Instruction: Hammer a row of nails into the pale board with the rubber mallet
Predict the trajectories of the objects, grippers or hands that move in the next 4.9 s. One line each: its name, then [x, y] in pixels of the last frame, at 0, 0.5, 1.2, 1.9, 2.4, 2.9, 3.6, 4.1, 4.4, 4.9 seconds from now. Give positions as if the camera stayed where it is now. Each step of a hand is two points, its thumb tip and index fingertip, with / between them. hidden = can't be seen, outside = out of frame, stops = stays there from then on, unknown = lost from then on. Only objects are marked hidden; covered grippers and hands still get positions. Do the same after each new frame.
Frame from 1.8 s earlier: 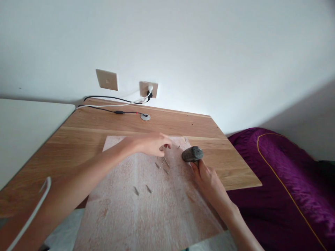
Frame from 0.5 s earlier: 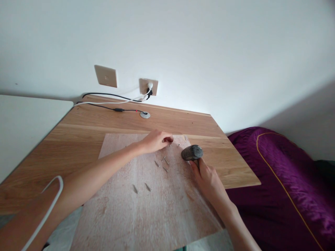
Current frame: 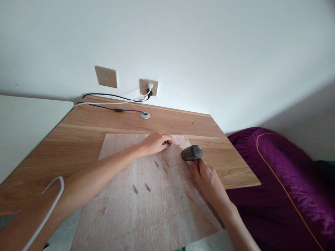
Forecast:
dark rubber mallet: [193, 154] [193, 155] [180, 142] [181, 142] [181, 143] [180, 142] [181, 144] [187, 158] stops
small metal nail: [163, 160] [163, 160] [163, 160] [163, 160] [163, 160] [163, 160] [163, 160] [163, 160] [166, 157] [165, 143]
left hand: [166, 143]/[168, 146] [169, 144]/[173, 144] [167, 145]/[175, 140] [167, 145]/[174, 140] [167, 145]/[174, 138] [167, 145]/[175, 138] [167, 145]/[174, 138] [167, 145]/[172, 141] [162, 159]/[164, 161] [160, 144]/[162, 146]
right hand: [193, 162]/[191, 164] [193, 162]/[191, 164] [181, 149]/[181, 152] [181, 150]/[181, 153] [182, 149]/[182, 153] [182, 148]/[182, 152] [181, 152]/[181, 157] [189, 169]/[186, 171] [187, 166]/[188, 169] [187, 166]/[187, 169]

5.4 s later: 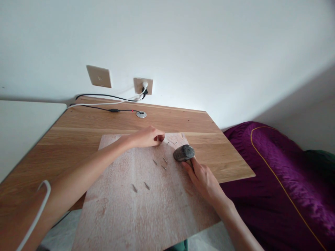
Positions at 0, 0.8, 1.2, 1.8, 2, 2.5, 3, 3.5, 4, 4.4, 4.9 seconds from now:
dark rubber mallet: [184, 155] [184, 155] [184, 154] [170, 141] [171, 139] [173, 136] [170, 139] [169, 139] [170, 142] [179, 150] [180, 150]
left hand: [157, 142]/[160, 144] [159, 145]/[163, 142] [160, 147]/[164, 139] [160, 146]/[166, 137] [160, 146]/[166, 138] [159, 146]/[166, 138] [160, 147]/[165, 138] [159, 146]/[165, 138] [160, 147]/[166, 137] [163, 150]/[171, 139] [161, 156]/[167, 155]
right hand: [185, 163]/[185, 166] [185, 164]/[185, 166] [185, 162]/[184, 166] [171, 148]/[173, 151] [171, 147]/[173, 149] [173, 144]/[174, 147] [171, 147]/[173, 150] [170, 147]/[172, 149] [171, 149]/[173, 154] [180, 157]/[179, 161] [180, 158]/[179, 159]

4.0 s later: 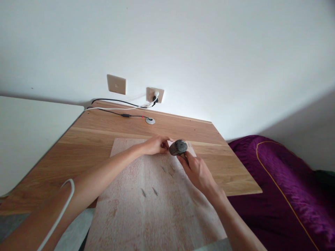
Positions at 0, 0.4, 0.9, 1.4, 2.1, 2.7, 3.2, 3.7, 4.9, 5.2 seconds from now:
dark rubber mallet: [179, 149] [187, 158] stops
small metal nail: [172, 168] [172, 168] [172, 167] [172, 166] [166, 157] [162, 151] [163, 145] [161, 146] [161, 149] [161, 150]
left hand: [168, 153]/[174, 145] [172, 157]/[179, 147] [170, 163]/[176, 162] [168, 166]/[173, 165] [163, 159]/[169, 160] [156, 152]/[161, 154] [160, 148]/[162, 149] [158, 149]/[159, 150] [161, 151]/[164, 151] [159, 151]/[165, 147]
right hand: [180, 157]/[181, 162] [188, 166]/[187, 169] [188, 166]/[187, 168] [189, 165]/[187, 169] [188, 166]/[188, 169] [189, 167]/[186, 168] [188, 166]/[187, 169] stops

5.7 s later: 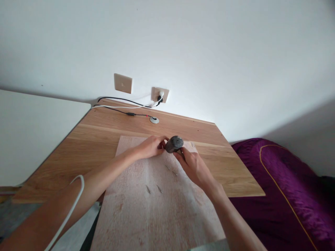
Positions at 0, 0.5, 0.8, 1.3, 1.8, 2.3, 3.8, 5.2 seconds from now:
dark rubber mallet: [175, 146] [176, 146] [176, 146] [175, 147] [175, 146] [176, 146] [183, 157] [183, 157]
small metal nail: hidden hidden hidden hidden hidden hidden [154, 140] [157, 148]
left hand: [161, 149]/[170, 145] [161, 148]/[170, 143] [161, 149]/[171, 144] [162, 149]/[171, 142] [162, 149]/[171, 144] [162, 149]/[171, 143] [159, 144]/[159, 138] [156, 149]/[161, 148]
right hand: [176, 153]/[177, 156] [176, 154]/[177, 157] [176, 154]/[177, 157] [176, 155]/[177, 159] [175, 154]/[177, 158] [176, 154]/[177, 157] [184, 165]/[184, 169] [183, 164]/[183, 168]

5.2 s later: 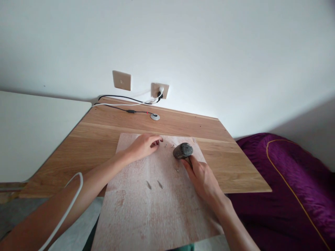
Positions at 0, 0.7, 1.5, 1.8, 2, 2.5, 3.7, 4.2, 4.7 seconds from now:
dark rubber mallet: [184, 153] [169, 139] [168, 141] [168, 141] [170, 138] [170, 142] [188, 156] [188, 156] [183, 152]
small metal nail: [177, 170] [177, 170] [177, 170] [177, 170] [177, 170] [177, 170] [153, 143] stops
left hand: [156, 145]/[161, 144] [155, 145]/[163, 137] [155, 145]/[164, 136] [155, 145]/[164, 137] [156, 145]/[163, 136] [155, 145]/[164, 136] [153, 144]/[157, 145] [151, 145]/[154, 145] [152, 145]/[156, 143]
right hand: [184, 160]/[185, 163] [168, 147]/[170, 151] [169, 148]/[171, 152] [168, 148]/[170, 152] [169, 146]/[171, 151] [170, 149]/[172, 153] [188, 164]/[188, 169] [188, 164]/[188, 167] [182, 159]/[182, 164]

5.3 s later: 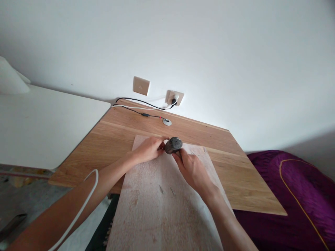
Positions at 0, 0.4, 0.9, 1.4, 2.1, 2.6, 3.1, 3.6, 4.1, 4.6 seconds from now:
dark rubber mallet: [174, 146] [176, 146] [176, 147] [180, 152] [185, 162] [185, 163] [185, 163] [174, 145] [169, 144] [170, 145]
small metal nail: [172, 191] [172, 191] [172, 191] [172, 191] [162, 161] [157, 146] [160, 149] stops
left hand: [162, 150]/[171, 141] [162, 151]/[171, 141] [162, 150]/[171, 141] [163, 150]/[169, 142] [179, 195]/[180, 202] [158, 147]/[159, 147] [160, 149]/[159, 150] [157, 149]/[164, 143] [156, 149]/[164, 140] [155, 149]/[165, 139]
right hand: [175, 154]/[176, 158] [176, 154]/[177, 157] [177, 155]/[177, 157] [180, 161]/[180, 164] [187, 171]/[185, 176] [186, 171]/[185, 175] [186, 171]/[186, 176] [174, 153]/[175, 157] [170, 153]/[172, 155] [170, 154]/[172, 157]

